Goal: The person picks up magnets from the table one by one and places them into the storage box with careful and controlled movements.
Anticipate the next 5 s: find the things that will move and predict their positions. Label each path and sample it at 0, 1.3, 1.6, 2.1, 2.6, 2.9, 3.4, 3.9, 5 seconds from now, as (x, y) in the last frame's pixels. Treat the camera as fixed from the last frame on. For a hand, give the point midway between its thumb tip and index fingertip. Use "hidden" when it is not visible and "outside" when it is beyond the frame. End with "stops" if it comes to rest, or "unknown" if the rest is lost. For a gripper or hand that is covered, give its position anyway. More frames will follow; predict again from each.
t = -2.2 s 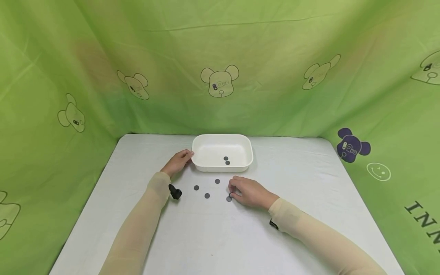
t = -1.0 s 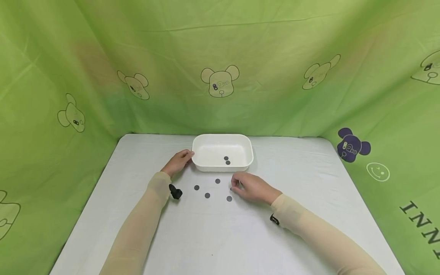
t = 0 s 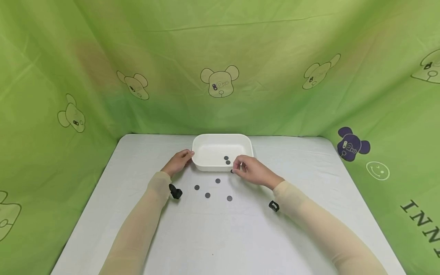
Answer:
dark round magnet: (232, 171) (226, 154) (225, 154) (223, 154) (223, 156) (223, 158) (223, 159) stops
right hand: (245, 171) (240, 153) (239, 153) stops

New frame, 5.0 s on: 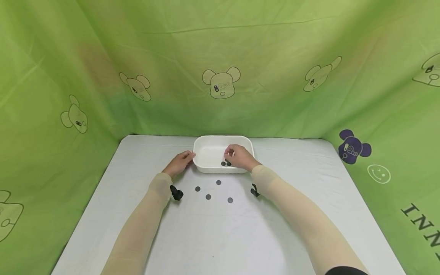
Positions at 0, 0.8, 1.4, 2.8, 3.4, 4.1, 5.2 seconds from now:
right hand: (237, 156) (239, 157) (240, 167) (241, 192) (240, 196) stops

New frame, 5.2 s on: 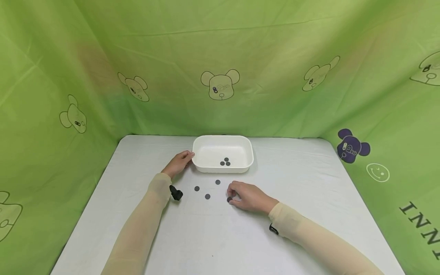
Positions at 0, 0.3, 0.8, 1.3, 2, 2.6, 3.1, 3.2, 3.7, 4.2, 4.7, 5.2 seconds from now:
dark round magnet: (229, 199) (230, 200) (230, 200) (229, 198) (232, 184) (232, 172) (230, 164) (230, 162) (229, 157) stops
right hand: (241, 200) (242, 201) (241, 201) (242, 198) (245, 184) (245, 171) (244, 163) (243, 162) (242, 157) stops

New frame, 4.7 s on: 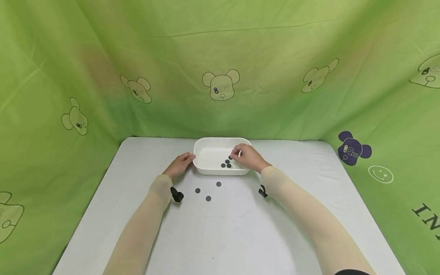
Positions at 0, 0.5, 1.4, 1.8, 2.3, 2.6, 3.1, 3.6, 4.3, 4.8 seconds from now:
right hand: (243, 157) (242, 156) (235, 156) (234, 157) (234, 158) (234, 159) (234, 159) (234, 159) (234, 158) (231, 167)

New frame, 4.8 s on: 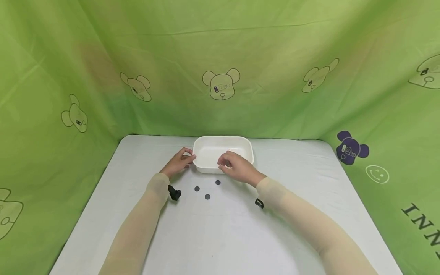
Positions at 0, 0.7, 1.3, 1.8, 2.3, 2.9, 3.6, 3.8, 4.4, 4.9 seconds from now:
dark round magnet: (218, 183) (218, 183) (218, 183) (218, 183) (219, 184) (220, 185) (218, 183) (216, 180) (213, 165) (215, 158)
right hand: (231, 166) (227, 186) (230, 184) (230, 184) (231, 185) (233, 188) (231, 183) (230, 180) (227, 165) (228, 157)

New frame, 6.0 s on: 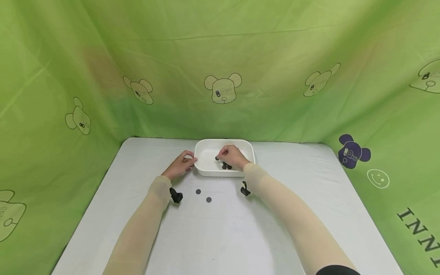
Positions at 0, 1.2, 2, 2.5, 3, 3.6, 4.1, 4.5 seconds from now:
right hand: (230, 157) (230, 160) (230, 160) (233, 155) (247, 147) (267, 153) (266, 158) (265, 159)

